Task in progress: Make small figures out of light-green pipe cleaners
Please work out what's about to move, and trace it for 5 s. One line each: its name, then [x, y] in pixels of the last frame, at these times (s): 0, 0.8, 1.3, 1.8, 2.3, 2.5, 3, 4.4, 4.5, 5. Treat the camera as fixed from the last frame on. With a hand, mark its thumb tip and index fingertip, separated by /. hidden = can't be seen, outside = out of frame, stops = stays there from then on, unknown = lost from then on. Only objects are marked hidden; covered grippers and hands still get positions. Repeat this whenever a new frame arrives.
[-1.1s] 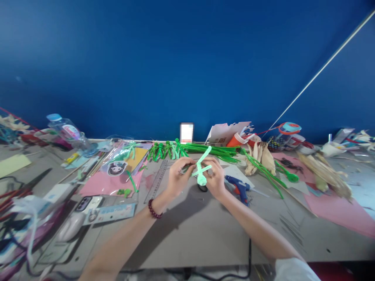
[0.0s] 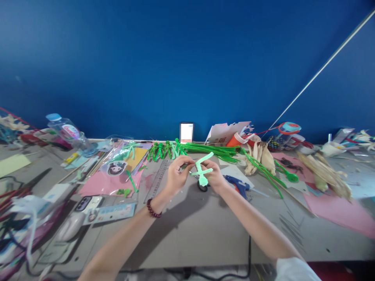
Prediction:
light-green pipe cleaner figure: [200, 171] [199, 170] [199, 172] [201, 172] [197, 167] [196, 165] [199, 166] stops
right hand: [197, 165]/[196, 167] [201, 170]/[199, 165] [200, 165]/[195, 165] [200, 166]/[194, 165] [200, 167]/[194, 161] [202, 167]/[195, 157] [196, 165]/[196, 163] stops

